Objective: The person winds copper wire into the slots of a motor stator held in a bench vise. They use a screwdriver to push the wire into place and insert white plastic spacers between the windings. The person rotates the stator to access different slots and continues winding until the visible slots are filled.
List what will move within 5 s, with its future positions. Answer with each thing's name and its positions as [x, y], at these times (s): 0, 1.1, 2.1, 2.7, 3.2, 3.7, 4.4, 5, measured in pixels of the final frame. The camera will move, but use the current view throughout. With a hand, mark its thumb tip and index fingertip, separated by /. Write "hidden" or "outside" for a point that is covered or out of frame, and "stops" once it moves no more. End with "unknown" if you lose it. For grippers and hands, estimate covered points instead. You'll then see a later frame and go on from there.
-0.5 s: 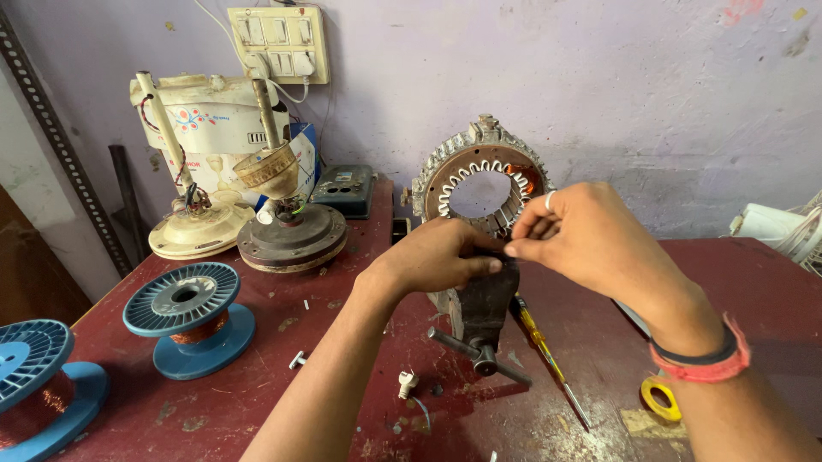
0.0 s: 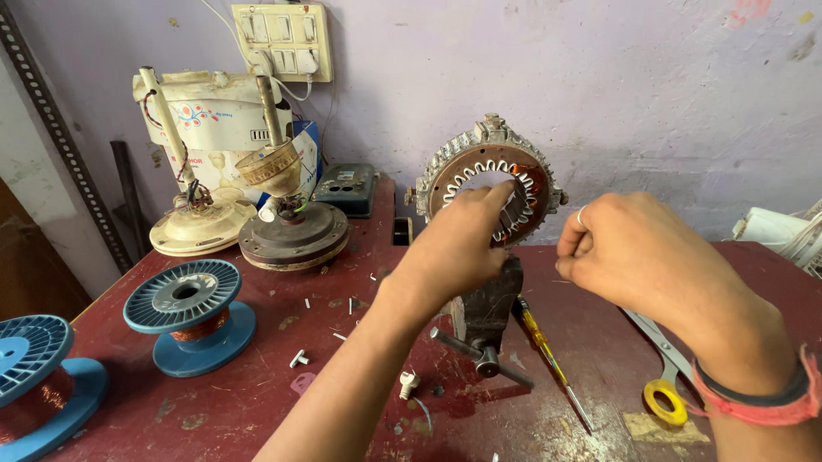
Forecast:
thin copper winding wire: [527, 259] [526, 296] [498, 225] [496, 228] stops
left hand: [499, 247]/[507, 182] [519, 247]/[503, 210] [475, 215]/[474, 208] [397, 165]/[451, 183] [422, 169]/[468, 183] [420, 163]/[464, 176] [419, 164]/[458, 171] [418, 162]/[468, 179]
right hand: [564, 264]/[573, 261] [568, 364]/[553, 354] [532, 220]/[505, 211] [512, 230]/[487, 203] [486, 240]/[488, 199] [481, 246]/[487, 207] [489, 248]/[505, 229] [484, 266]/[491, 242]

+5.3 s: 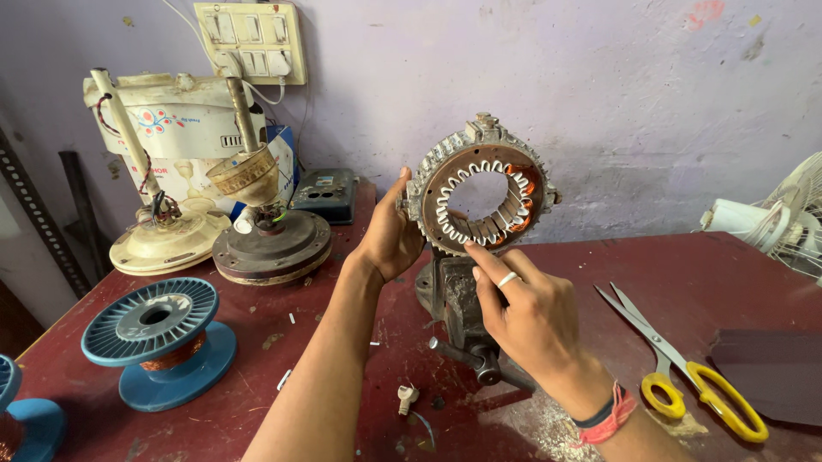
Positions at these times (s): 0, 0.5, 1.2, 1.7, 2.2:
right hand: [479, 272]/[472, 249] [493, 249]/[494, 237] [498, 245]/[497, 233] [493, 251]/[490, 236] [500, 254]/[500, 242]

